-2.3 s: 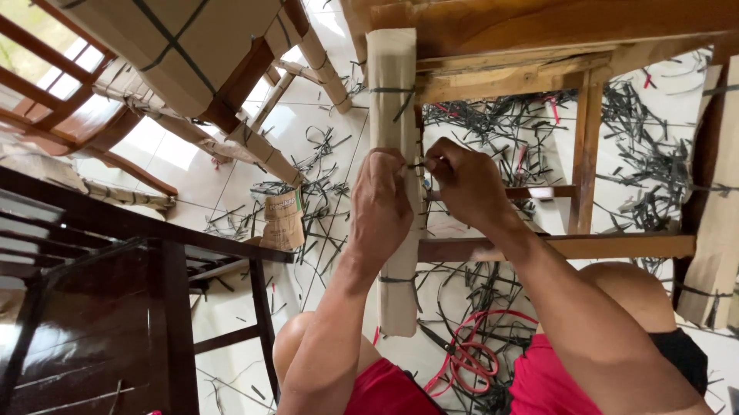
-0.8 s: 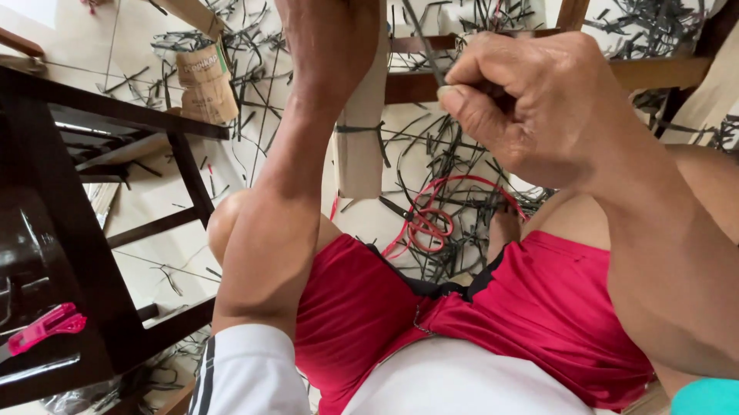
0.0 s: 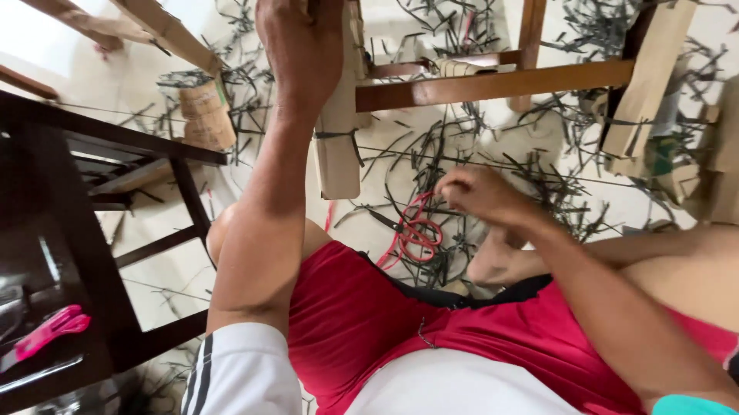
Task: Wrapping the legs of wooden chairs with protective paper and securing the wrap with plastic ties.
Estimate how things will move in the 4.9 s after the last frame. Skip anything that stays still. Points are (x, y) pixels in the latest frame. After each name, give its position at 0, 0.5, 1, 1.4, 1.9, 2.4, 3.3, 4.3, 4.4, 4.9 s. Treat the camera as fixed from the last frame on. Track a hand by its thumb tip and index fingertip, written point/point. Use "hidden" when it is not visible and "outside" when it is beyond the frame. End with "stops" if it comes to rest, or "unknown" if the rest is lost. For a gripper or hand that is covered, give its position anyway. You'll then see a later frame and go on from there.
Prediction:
red-handled scissors: (408, 233) (404, 231) (410, 235) (427, 233) (441, 167) (409, 25) (392, 23) (447, 236) stops
left hand: outside/(322, 5) outside outside/(316, 1) outside/(310, 2) outside outside outside outside outside outside/(386, 4)
right hand: (448, 197)/(440, 197) (423, 244)/(421, 226) (420, 248)/(417, 225) (446, 258)/(432, 237) (467, 193)/(453, 140) (431, 63)/outside (405, 58)/(407, 10) (452, 242)/(452, 235) (448, 243)/(448, 231) (444, 241)/(441, 239)

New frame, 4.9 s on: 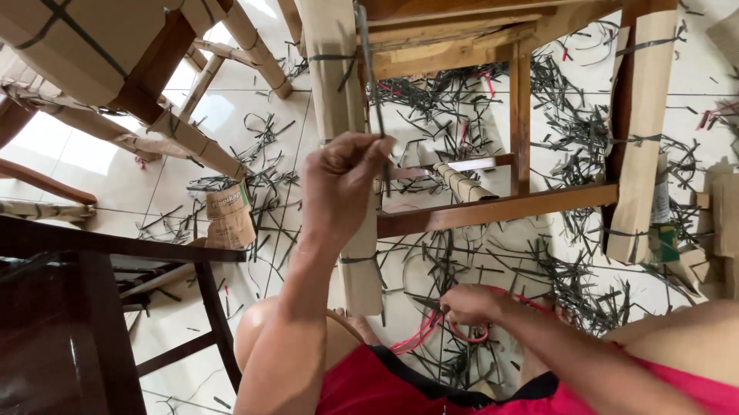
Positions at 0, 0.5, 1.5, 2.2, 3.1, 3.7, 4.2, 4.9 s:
black plastic tie strip: (374, 98) (453, 166) (484, 206) (503, 187) (493, 195) (491, 192) (495, 205) (489, 214)
left hand: (387, 144)/(391, 145) (451, 204)/(457, 211) (480, 215)/(481, 223) (477, 199)/(473, 193) (483, 211)/(486, 207) (492, 197)/(494, 204) (499, 199)/(496, 212) (487, 219)/(478, 224)
right hand: (450, 319)/(448, 316) (486, 182)/(468, 174) (498, 210)/(489, 212) (520, 201)/(495, 192) (502, 217)/(491, 188) (493, 208)/(503, 190) (494, 212)/(490, 223) (495, 214)/(488, 213)

